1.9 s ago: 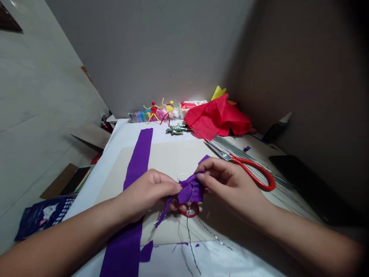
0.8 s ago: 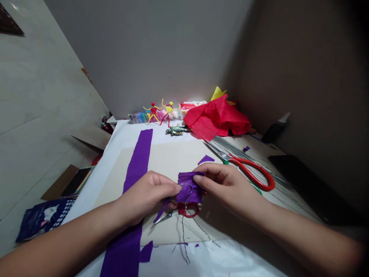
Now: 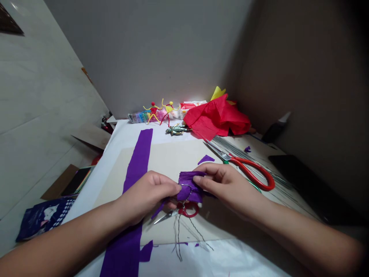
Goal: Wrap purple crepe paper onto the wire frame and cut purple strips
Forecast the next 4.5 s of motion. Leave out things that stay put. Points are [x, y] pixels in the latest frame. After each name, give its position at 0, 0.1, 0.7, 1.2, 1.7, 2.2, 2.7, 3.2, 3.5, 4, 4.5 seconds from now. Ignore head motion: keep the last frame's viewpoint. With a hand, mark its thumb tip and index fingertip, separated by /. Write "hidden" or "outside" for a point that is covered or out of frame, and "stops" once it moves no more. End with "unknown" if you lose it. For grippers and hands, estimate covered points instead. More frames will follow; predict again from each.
purple crepe paper square: [190, 186] [189, 187] [188, 185] [185, 185] [185, 184] [187, 185] [186, 186] [184, 190] [185, 193] [185, 191] [192, 178]
left hand: [182, 189]/[185, 203] [182, 188]/[184, 203] [179, 185]/[179, 196] [178, 181]/[181, 190] [178, 180]/[182, 189] [178, 181]/[181, 190] [182, 184]/[191, 190] [179, 186]/[186, 197] [178, 182]/[184, 193] [184, 188]/[183, 195] [182, 183]/[185, 189]
right hand: [193, 178]/[193, 182] [192, 179]/[191, 182] [193, 180]/[189, 183] [193, 184]/[189, 183] [193, 185]/[190, 184] [195, 184]/[191, 182] [196, 185]/[186, 182] [203, 191]/[184, 192] [204, 190]/[185, 194] [200, 191]/[181, 190] [196, 172]/[195, 172]

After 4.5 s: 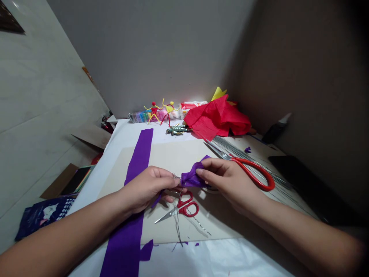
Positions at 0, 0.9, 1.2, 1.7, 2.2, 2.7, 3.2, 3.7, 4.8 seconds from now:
purple crepe paper square: [193, 177] [187, 182] [181, 190] [174, 179] [168, 169] [154, 153] [163, 162] stops
wire stick-figure frame: [180, 197] [164, 184] stops
small red-handled scissors: [178, 209] [178, 209] [178, 209] [181, 207] [197, 170] [185, 200] [180, 200] [181, 199] [183, 198]
left hand: [184, 181]/[186, 188] [188, 184]/[194, 190] [188, 184]/[184, 209] [180, 176]/[180, 195] [171, 165]/[170, 194] [156, 151]/[151, 180] [167, 161]/[153, 195] [163, 161]/[149, 195] [168, 171]/[155, 197]
right hand: [197, 171]/[197, 171] [193, 177]/[196, 176] [190, 182]/[190, 186] [194, 205]/[192, 205] [207, 169]/[207, 170] [180, 224]/[198, 229] [172, 218]/[188, 232] [175, 221]/[192, 232] [172, 224]/[194, 232]

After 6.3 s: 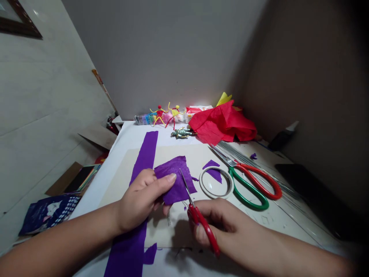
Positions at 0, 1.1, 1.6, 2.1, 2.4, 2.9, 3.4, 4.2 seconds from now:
purple crepe paper square: [175, 179] [174, 175] [176, 177] [178, 179] [176, 181] [177, 185] [179, 188] [175, 193]
left hand: [175, 176]/[168, 213] [171, 168]/[168, 193] [174, 173]/[171, 197] [178, 179]/[173, 198] [177, 179]/[172, 198] [176, 181]/[171, 200] [177, 186]/[175, 197] [181, 187]/[176, 196]
right hand: [186, 230]/[205, 242] [190, 231]/[208, 245] [187, 226]/[205, 241] [189, 226]/[206, 239] [189, 227]/[206, 241] [188, 228]/[207, 242] [189, 226]/[206, 240] [188, 222]/[206, 235]

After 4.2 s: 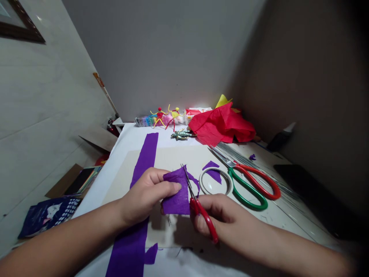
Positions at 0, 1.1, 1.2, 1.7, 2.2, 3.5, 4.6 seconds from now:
purple crepe paper square: [176, 192] [173, 183] [172, 179] [183, 193] [193, 220] [205, 185] [199, 209]
wire stick-figure frame: [168, 219] [168, 219] [168, 219] [168, 219] [168, 219] [172, 191] [200, 221]
small red-handled scissors: [194, 200] [199, 193] [202, 188] [224, 168] [217, 166] [220, 167] [220, 167]
narrow purple crepe paper offcut: [194, 179] [193, 172] [196, 180] [204, 182] stops
left hand: [181, 186]/[177, 195] [178, 179]/[168, 186] [177, 176]/[168, 184] [187, 190]/[182, 202] [198, 212]/[193, 227] [162, 179]/[159, 185] [175, 210]/[167, 215]
right hand: [188, 219]/[206, 232] [193, 207]/[206, 222] [201, 200]/[208, 208] [230, 173]/[232, 180] [215, 169]/[215, 172] [208, 178]/[207, 180] [203, 199]/[200, 200]

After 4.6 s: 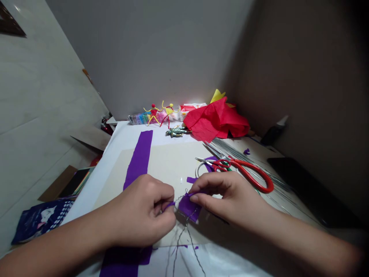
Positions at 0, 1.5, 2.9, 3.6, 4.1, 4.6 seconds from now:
purple crepe paper square: [190, 207] [183, 208] [188, 207] [194, 212] [195, 220] [196, 214]
wire stick-figure frame: [187, 222] [183, 227] [187, 226] [191, 226] [197, 235] [195, 234]
left hand: [165, 210]/[156, 216] [186, 201]/[186, 212] [181, 207]/[187, 210] [188, 218]/[195, 191] [194, 237]/[201, 201] [186, 213]/[198, 215]
right hand: [194, 197]/[190, 198] [202, 204]/[186, 207] [191, 200]/[192, 192] [194, 203]/[190, 185] [194, 208]/[188, 194] [193, 204]/[191, 191]

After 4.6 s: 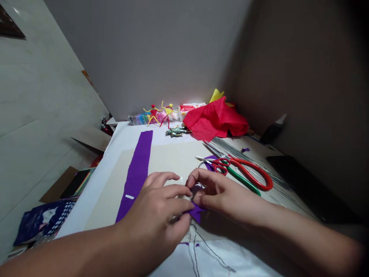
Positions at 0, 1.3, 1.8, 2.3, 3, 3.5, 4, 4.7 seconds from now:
purple crepe paper square: [196, 211] [185, 180] [186, 184] [189, 191] [190, 183] [189, 183] [191, 184] [192, 189]
wire stick-figure frame: [195, 229] [187, 207] [188, 210] [184, 214] [182, 208] [183, 211] [185, 212] [188, 218]
left hand: [186, 209]/[198, 212] [186, 188]/[190, 196] [186, 193]/[190, 203] [186, 198]/[183, 214] [186, 194]/[198, 195] [190, 196]/[195, 200] [192, 194]/[194, 201] [193, 196]/[195, 210]
right hand: [193, 201]/[190, 188] [196, 185]/[193, 183] [194, 183]/[191, 184] [202, 195]/[192, 188] [197, 191]/[197, 195] [192, 186]/[198, 190] [192, 185]/[202, 188] [192, 191]/[195, 181]

